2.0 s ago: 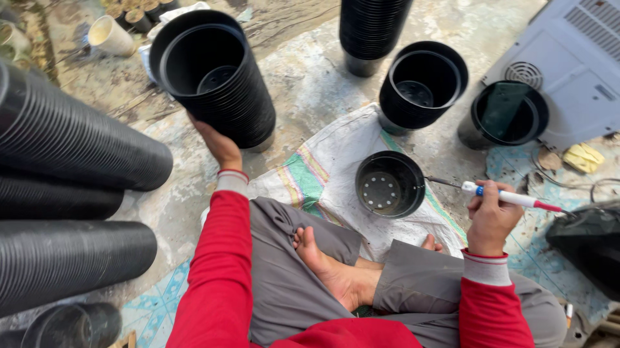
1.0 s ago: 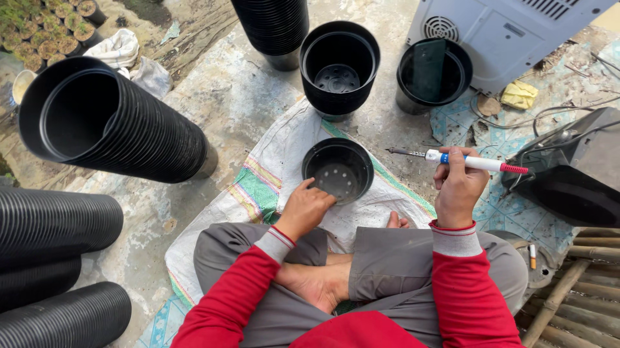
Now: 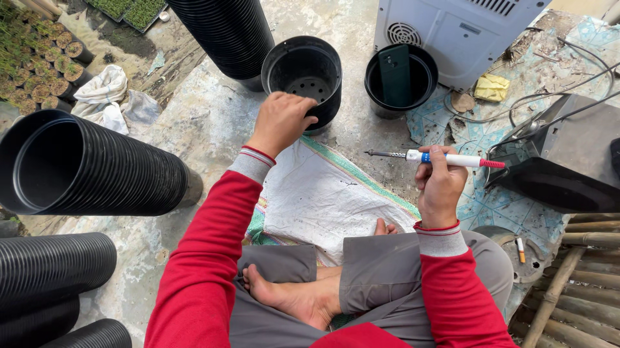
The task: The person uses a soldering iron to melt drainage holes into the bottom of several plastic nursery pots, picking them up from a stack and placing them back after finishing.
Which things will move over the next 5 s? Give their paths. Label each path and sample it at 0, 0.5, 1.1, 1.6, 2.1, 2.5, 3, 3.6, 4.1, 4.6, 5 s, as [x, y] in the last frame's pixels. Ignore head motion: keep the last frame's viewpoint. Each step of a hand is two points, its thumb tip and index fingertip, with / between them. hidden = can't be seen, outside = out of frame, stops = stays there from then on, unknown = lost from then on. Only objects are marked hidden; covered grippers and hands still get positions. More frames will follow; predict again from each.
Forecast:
soldering iron: [442, 159] [439, 159] [432, 159] [450, 173] [377, 212] [391, 217] [362, 258] [368, 266] [395, 237] [390, 155] [383, 169]
black plastic nursery pot: [301, 75] [299, 74] [294, 61] [370, 194] [336, 261] [318, 312] outside outside [274, 332] [321, 210] [323, 203]
left hand: [316, 116]/[313, 103] [314, 110]/[307, 108] [309, 95]/[303, 94] [351, 224]/[333, 199] [330, 283]/[324, 255] [299, 336]/[279, 288] outside/[240, 337] outside [233, 297]/[253, 284] [311, 172]/[315, 181] [308, 170]/[310, 181]
right hand: [437, 147]/[427, 151] [435, 148]/[424, 153] [429, 148]/[419, 153] [457, 165]/[446, 150] [367, 207]/[358, 190] [383, 209]/[368, 196] [365, 252]/[345, 238] [371, 260]/[349, 245] [389, 228]/[377, 215] [378, 147]/[377, 148] [367, 164]/[367, 163]

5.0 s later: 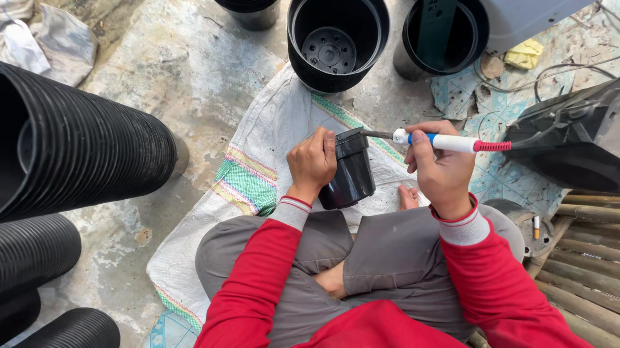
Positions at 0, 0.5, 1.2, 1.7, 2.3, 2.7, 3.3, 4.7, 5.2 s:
soldering iron: [434, 141] [419, 155] [408, 158] [407, 158] [405, 158] [397, 150] [387, 148] [436, 127] [415, 128]
black plastic nursery pot: [346, 170] [346, 171] [345, 173] [345, 173] [344, 174] [344, 176] [343, 176] [375, 193] [364, 196]
left hand: [330, 132]/[327, 143] [330, 133]/[333, 143] [329, 134]/[335, 138] [331, 135]/[335, 142] [330, 135]/[334, 143] [332, 136]/[333, 147] [331, 136]/[333, 147] [280, 154]/[318, 144] [336, 159]/[332, 178]
right hand: [416, 135]/[413, 132] [402, 149]/[400, 146] [390, 150]/[388, 148] [389, 151]/[388, 150] [387, 150]/[386, 150] [376, 146]/[377, 148] [367, 144]/[372, 147] [441, 118]/[421, 116] [409, 121]/[402, 120]

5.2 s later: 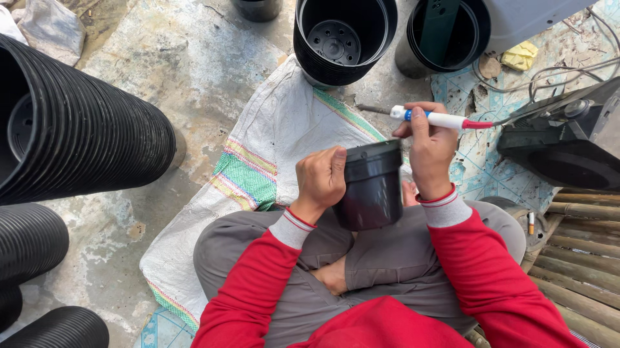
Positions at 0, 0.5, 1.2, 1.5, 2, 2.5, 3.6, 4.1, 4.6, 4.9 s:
soldering iron: [422, 117] [431, 154] [417, 153] [415, 151] [407, 147] [403, 148] [421, 122] [420, 120] [418, 155] [413, 152]
black plastic nursery pot: [368, 186] [348, 169] [348, 167] [348, 167] [347, 168] [348, 168] [360, 173] [372, 184] [349, 168] [349, 166]
left hand: [342, 147]/[335, 167] [336, 129]/[335, 140] [333, 128]/[330, 145] [334, 127]/[330, 146] [333, 128]/[331, 142] [332, 129]/[327, 148] [293, 127]/[327, 131] [349, 144]/[341, 162] [336, 129]/[331, 142] [336, 128]/[330, 144]
right hand: [417, 110]/[410, 109] [416, 143]/[412, 145] [401, 142]/[400, 144] [400, 140]/[397, 143] [390, 137]/[389, 141] [385, 139]/[385, 143] [428, 113]/[405, 116] [412, 110]/[404, 112] [403, 143]/[401, 145] [399, 142]/[398, 143]

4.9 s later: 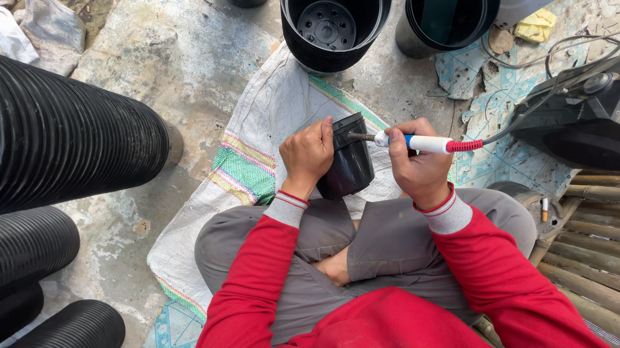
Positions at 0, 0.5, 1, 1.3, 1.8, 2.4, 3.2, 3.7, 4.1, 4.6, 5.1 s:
soldering iron: [409, 141] [409, 142] [400, 143] [400, 141] [391, 141] [449, 99] [424, 101] [477, 84] [486, 89] [505, 89] [513, 81]
black plastic nursery pot: [346, 158] [345, 158] [344, 158] [345, 159] [344, 160] [354, 159] [373, 187] [70, 143] outside outside outside
left hand: [330, 119]/[326, 136] [330, 119]/[324, 137] [328, 119]/[325, 134] [327, 120]/[323, 138] [328, 121]/[324, 136] [301, 111]/[309, 140] [346, 165]/[344, 161] outside outside outside [315, 43]/[314, 48]
right hand: [393, 131]/[393, 133] [392, 131]/[391, 134] [380, 133]/[381, 137] [378, 131]/[379, 136] [371, 131]/[375, 136] [446, 92]/[431, 92] [421, 91]/[408, 94] [486, 76]/[463, 73] [497, 82]/[473, 78] [514, 78]/[489, 73] [528, 68]/[499, 63]

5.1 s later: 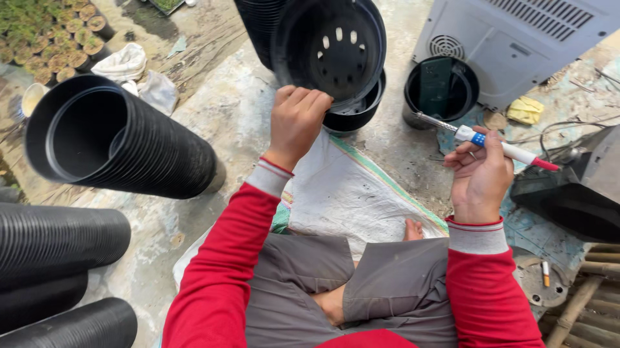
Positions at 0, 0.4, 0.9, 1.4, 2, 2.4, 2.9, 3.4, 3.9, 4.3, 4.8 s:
soldering iron: [489, 144] [493, 141] [489, 142] [502, 160] [434, 169] [413, 173] [392, 186] [391, 186] [391, 186] [385, 183] [378, 179]
black plastic nursery pot: [327, 52] [346, 81] [345, 68] [402, 167] [346, 200] stops
left hand: [325, 104]/[324, 107] [352, 121]/[349, 113] [355, 100]/[349, 100] [373, 163]/[365, 157] [348, 193]/[334, 180] [341, 180]/[334, 180] [330, 166]/[328, 182] stops
right hand: [499, 134]/[478, 130] [502, 132]/[480, 128] [499, 133]/[477, 129] [513, 160]/[503, 138] [431, 163]/[424, 153] [403, 166]/[399, 167] [380, 178]/[380, 177] [378, 179]/[378, 178] [378, 179]/[378, 178] [371, 176]/[370, 177] [362, 174]/[362, 175]

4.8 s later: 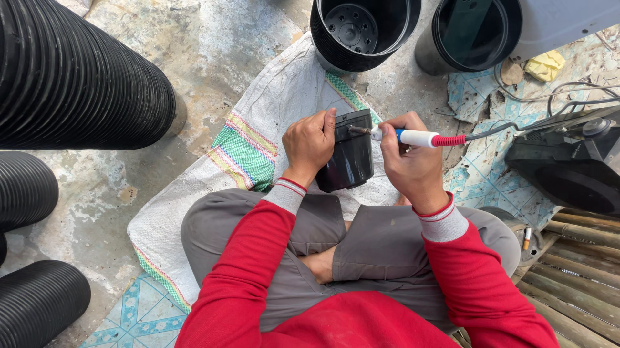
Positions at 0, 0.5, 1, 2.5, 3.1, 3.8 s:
soldering iron: [403, 136] [398, 134] [476, 125] [418, 146] [412, 142] [403, 137]
right hand: [383, 127]/[382, 129] [378, 126]/[379, 129] [470, 112]/[458, 110] [404, 135]/[401, 134] [397, 131]/[395, 133] [383, 128]/[383, 132]

